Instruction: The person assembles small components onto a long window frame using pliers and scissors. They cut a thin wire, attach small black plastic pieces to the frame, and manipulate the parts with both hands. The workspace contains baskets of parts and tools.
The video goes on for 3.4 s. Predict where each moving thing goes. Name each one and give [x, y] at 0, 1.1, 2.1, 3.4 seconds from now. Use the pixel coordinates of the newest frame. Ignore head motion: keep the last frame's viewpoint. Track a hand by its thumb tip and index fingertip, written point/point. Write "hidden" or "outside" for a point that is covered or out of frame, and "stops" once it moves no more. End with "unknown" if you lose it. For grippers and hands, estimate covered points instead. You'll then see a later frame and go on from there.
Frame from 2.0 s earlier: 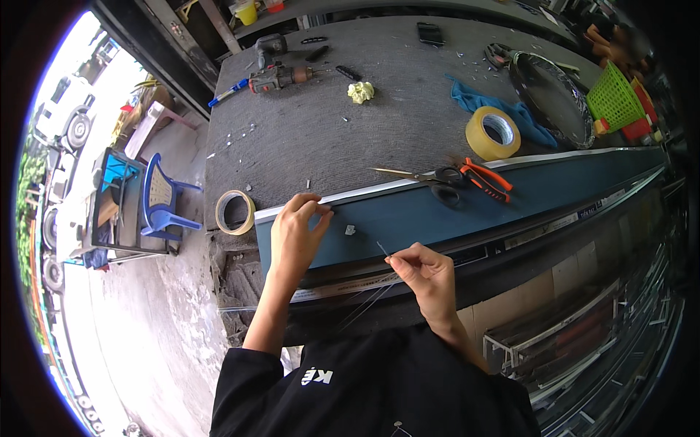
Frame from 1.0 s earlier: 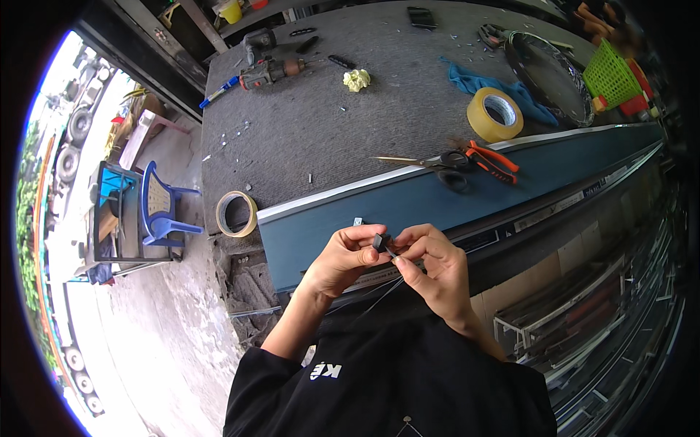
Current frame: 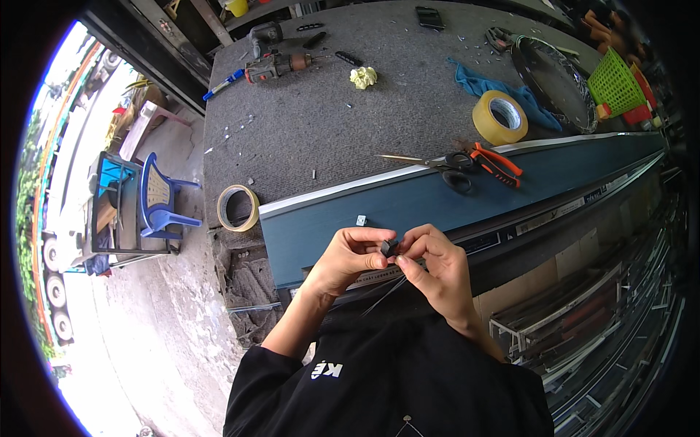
black smartphone: [429, 17] [429, 17] [448, 41] [510, 99]
small black plastic piece: [388, 248] [367, 231] [369, 247] [355, 239]
left hand: [382, 259]/[390, 233] [353, 218]/[363, 224] [363, 230]/[366, 242] [349, 224]/[349, 231]
right hand: [398, 262]/[402, 264] [412, 183]/[410, 179] [480, 61]/[455, 27] [514, 120]/[535, 83]

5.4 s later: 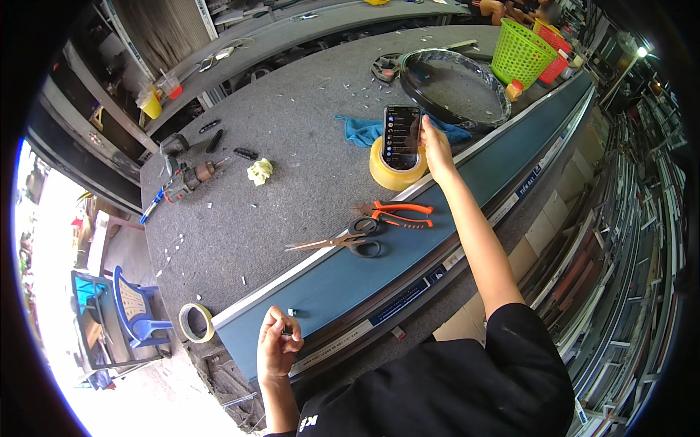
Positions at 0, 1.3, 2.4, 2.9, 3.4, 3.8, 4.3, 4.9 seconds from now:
small black plastic piece: [288, 331] [287, 331] [291, 332] [290, 331] [292, 329] [301, 331] [308, 335] [318, 340]
left hand: [277, 320]/[281, 324] [276, 320]/[280, 324] [281, 320]/[282, 326] [280, 320]/[282, 326] [282, 319]/[284, 325] [291, 321]/[294, 328] [316, 317]/[316, 316] [303, 335]/[305, 331]
right hand: [424, 117]/[407, 123] [421, 118]/[406, 124] [397, 167]/[408, 134] [397, 166]/[407, 137] [386, 149]/[416, 130] [381, 141]/[417, 126] [328, 320]/[311, 289] [318, 335]/[307, 333]

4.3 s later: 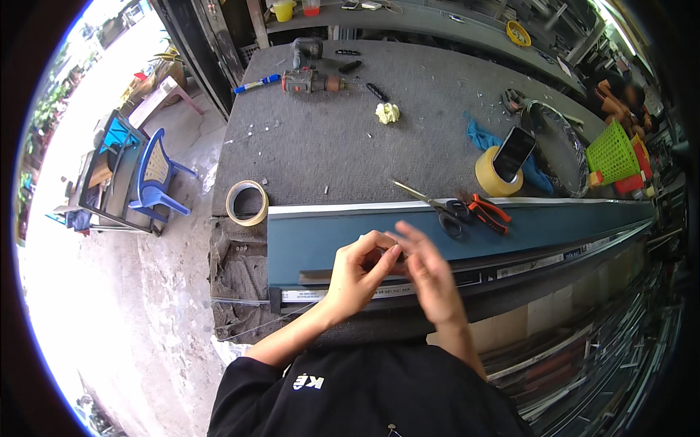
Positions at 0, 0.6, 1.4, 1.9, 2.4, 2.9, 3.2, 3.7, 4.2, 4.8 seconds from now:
small black plastic piece: [377, 265] [386, 274] hidden hidden [428, 302] stops
small silver metal clip: [385, 236] [385, 236] [362, 242] [335, 235] [389, 270] [389, 273] [392, 277] [397, 278] [396, 273] [404, 281]
thin wire with needle tip: hidden hidden [418, 264] [409, 267] [403, 281] [399, 286] [399, 289] [400, 283] [400, 281] hidden
left hand: [398, 251]/[395, 252] [386, 259]/[384, 258] [368, 244]/[369, 232] [362, 230]/[357, 221] [378, 264]/[397, 259] [377, 266]/[397, 262] [379, 269]/[397, 265] [383, 271]/[401, 264] [382, 269]/[399, 259] [392, 285]/[399, 271]
right hand: [415, 257]/[400, 227] [394, 267]/[375, 264] [425, 269]/[422, 277] [417, 272]/[414, 277] [406, 288]/[410, 290] [403, 293]/[409, 297] [402, 293]/[409, 298] [402, 287]/[407, 287] [401, 287]/[410, 283] [398, 286]/[403, 282]

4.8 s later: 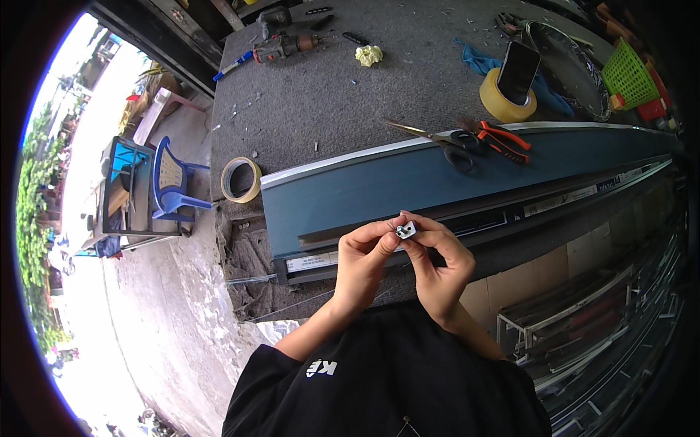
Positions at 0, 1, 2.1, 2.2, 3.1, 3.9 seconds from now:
small black plastic piece: [435, 257] [420, 193] hidden hidden hidden hidden
small silver metal clip: [406, 231] [410, 189] hidden hidden hidden hidden
left hand: [394, 237]/[402, 220] [309, 176]/[307, 173] [348, 174]/[347, 170] [348, 174]/[347, 171] [344, 176]/[346, 172] [325, 222]/[314, 218]
right hand: [401, 238]/[406, 232] [394, 192]/[398, 179] [358, 190]/[354, 176] [357, 189]/[354, 176] [353, 193]/[352, 185] [355, 195]/[355, 190]

